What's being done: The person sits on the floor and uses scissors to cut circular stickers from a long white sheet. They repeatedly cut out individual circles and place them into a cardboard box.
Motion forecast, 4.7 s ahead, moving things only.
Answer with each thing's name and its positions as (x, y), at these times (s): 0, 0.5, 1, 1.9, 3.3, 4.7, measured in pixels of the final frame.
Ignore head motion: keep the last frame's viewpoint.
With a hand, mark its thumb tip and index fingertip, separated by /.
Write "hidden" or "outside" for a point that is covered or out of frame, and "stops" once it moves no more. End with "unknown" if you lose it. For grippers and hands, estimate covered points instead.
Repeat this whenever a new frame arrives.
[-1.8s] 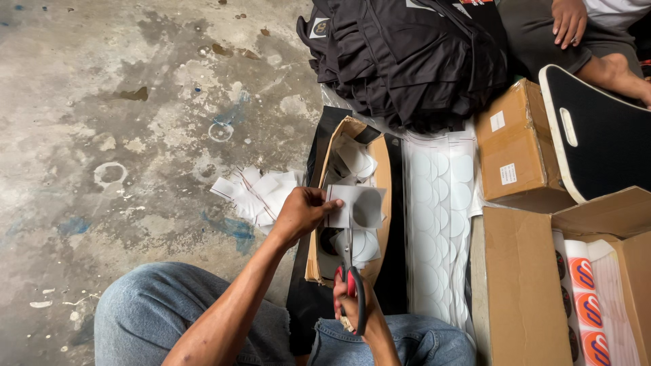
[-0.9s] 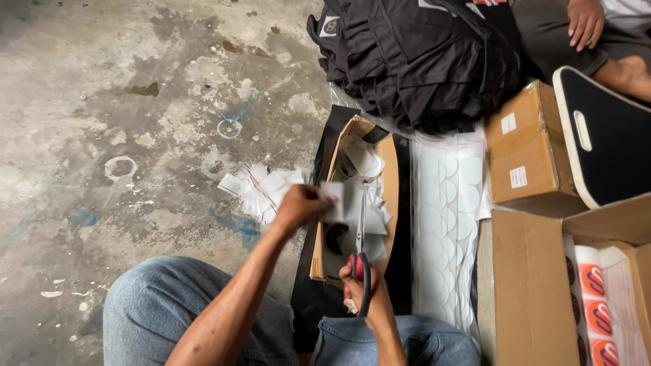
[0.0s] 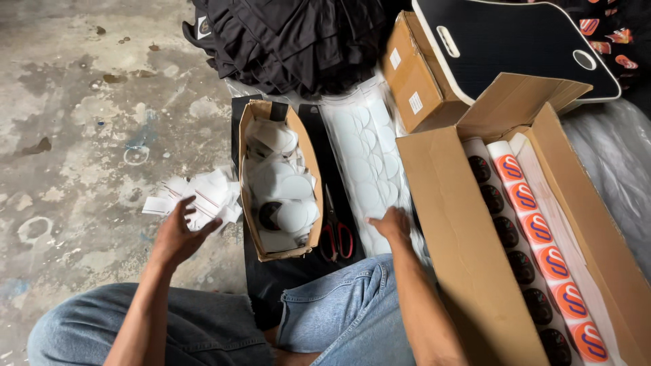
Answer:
long white strip of round stickers: (364, 178) (358, 171) (278, 241) (224, 250) (212, 283) (235, 266)
left hand: (221, 229)/(194, 203) (239, 224)/(222, 186) (237, 271)/(208, 262) outside outside outside
right hand: (371, 225)/(390, 219) (373, 191)/(379, 184) (398, 256)/(432, 249) (446, 148)/(451, 136) (361, 193)/(357, 185) (375, 188)/(373, 181)

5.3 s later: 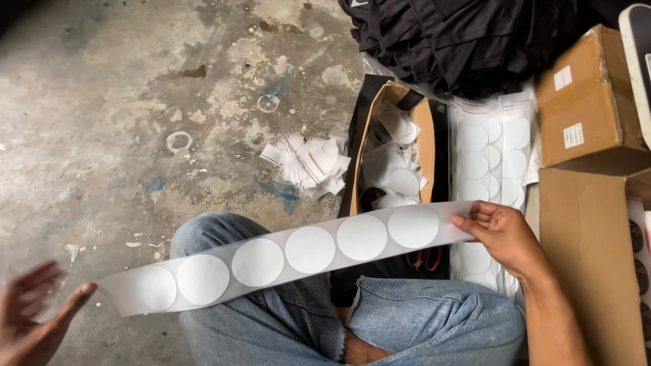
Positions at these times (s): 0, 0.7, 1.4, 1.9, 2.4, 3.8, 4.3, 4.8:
red and black scissors: (429, 258) (429, 258) (429, 258) (429, 258) (458, 243) (379, 192) (367, 165) (486, 187)
long white strip of round stickers: (285, 256) (325, 256) (323, 256) (320, 236) (298, 226) (257, 209) (244, 208) (274, 216)
left hand: (92, 292)/(54, 269) (383, 235)/(365, 238) (380, 235)/(371, 238) (381, 218)/(377, 213) (353, 205)/(346, 205) (299, 180)/(294, 187) (280, 174)/(281, 178) (364, 199)/(356, 202)
right hand: (456, 228)/(454, 216) (459, 225)/(459, 221) (459, 226)/(457, 223) (455, 249)/(463, 227) (455, 257)/(457, 253) (383, 224)/(374, 218) (355, 191)/(371, 194) (441, 208)/(458, 204)

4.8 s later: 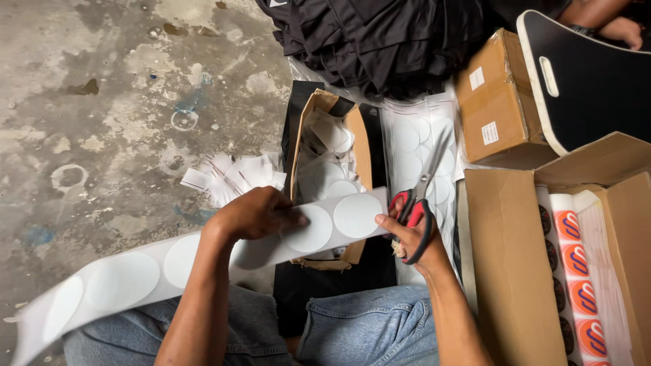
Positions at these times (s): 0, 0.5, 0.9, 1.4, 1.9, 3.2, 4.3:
red and black scissors: (418, 201) (355, 289) (346, 273) (343, 277) (342, 271) (432, 207) (430, 227)
long white strip of round stickers: (198, 259) (186, 253) (186, 255) (265, 236) (265, 239) (289, 238) (282, 234)
left hand: (299, 228)/(292, 230) (300, 211)/(291, 213) (304, 216)/(277, 219) (304, 215)/(279, 219) (307, 222)/(280, 223) (313, 235)/(306, 233) (308, 228)/(302, 225)
right hand: (380, 222)/(396, 215) (361, 311)/(345, 316) (349, 300)/(335, 294) (333, 295)/(345, 317) (327, 289)/(343, 304) (389, 226)/(413, 223) (417, 258)/(414, 241)

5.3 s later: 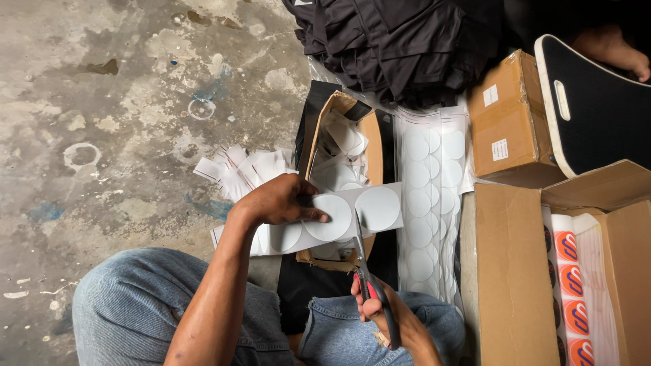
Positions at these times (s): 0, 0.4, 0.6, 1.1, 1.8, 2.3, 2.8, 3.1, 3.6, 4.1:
red and black scissors: (366, 280) (366, 279) (366, 280) (362, 268) (403, 217) (417, 266) (368, 273) (367, 268) (367, 265) (364, 256)
long white strip of round stickers: (300, 230) (297, 230) (285, 233) (288, 240) (292, 244) (307, 224) (311, 220) (309, 218) (293, 230) (291, 235)
left hand: (328, 226)/(319, 223) (327, 227)/(319, 223) (328, 226)/(313, 225) (329, 234)/(311, 231) (332, 242)/(326, 234) (322, 223)/(309, 224) (325, 218)/(302, 218) (326, 216)/(302, 216) (329, 222)/(319, 223) (330, 227)/(319, 230)
right hand: (364, 312)/(354, 303) (358, 311)/(367, 312) (349, 309)/(365, 315) (347, 295)/(360, 302) (358, 234)/(379, 232) (419, 274)/(393, 275) (366, 307)/(358, 296) (368, 303)/(363, 294) (368, 302)/(365, 294) (364, 296)/(360, 286)

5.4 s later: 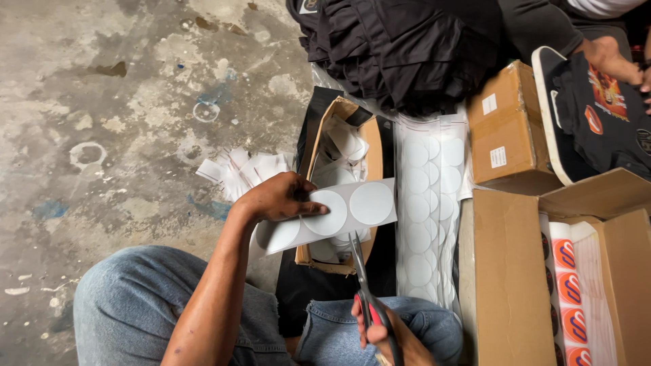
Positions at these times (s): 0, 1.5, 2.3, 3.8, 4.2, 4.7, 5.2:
red and black scissors: (366, 297) (363, 263) (438, 214) (366, 285) (364, 275) (361, 269) (364, 260)
long white strip of round stickers: (323, 216) (305, 229) (344, 233) (333, 218) (322, 225) (316, 230) (313, 230)
left hand: (328, 217)/(311, 219) (331, 225)/(313, 226) (331, 235)/(327, 231) (333, 225)/(320, 227) (334, 230)/(320, 230) (334, 233)/(321, 234) (331, 232)/(326, 231)
right hand: (391, 339)/(354, 321) (363, 308)/(356, 294) (396, 230)/(419, 228) (359, 321)/(364, 317) (358, 316)/(357, 310) (351, 302)/(352, 296) (346, 293)/(354, 287)

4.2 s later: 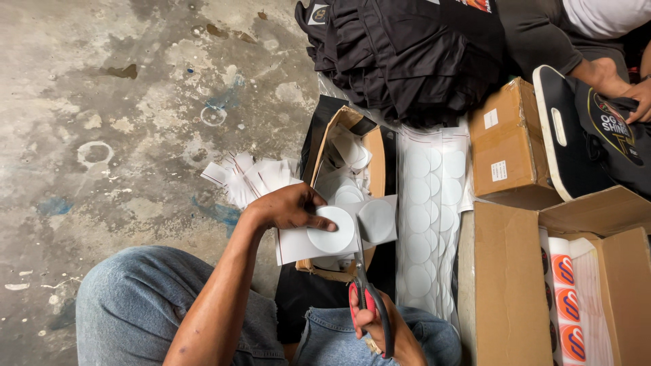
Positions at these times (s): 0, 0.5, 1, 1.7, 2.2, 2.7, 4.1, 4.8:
red and black scissors: (363, 283) (361, 277) (364, 268) (456, 238) (377, 310) (352, 277) (345, 259) (380, 258)
long white strip of round stickers: (323, 232) (318, 236) (314, 236) (378, 221) (366, 193) (372, 206) (312, 210) (306, 200)
left hand: (336, 236)/(322, 236) (336, 240)/(322, 240) (333, 239)/(327, 238) (362, 220)/(333, 225) (344, 193)/(328, 211) (353, 208)/(333, 223) (318, 217)/(314, 217) (309, 199)/(273, 174)
right hand: (356, 324)/(356, 317) (350, 310)/(351, 304) (345, 300)/(353, 295) (410, 244)/(429, 253) (363, 329)/(364, 316) (353, 283)/(337, 298) (333, 277)/(331, 272) (395, 264)/(402, 261)

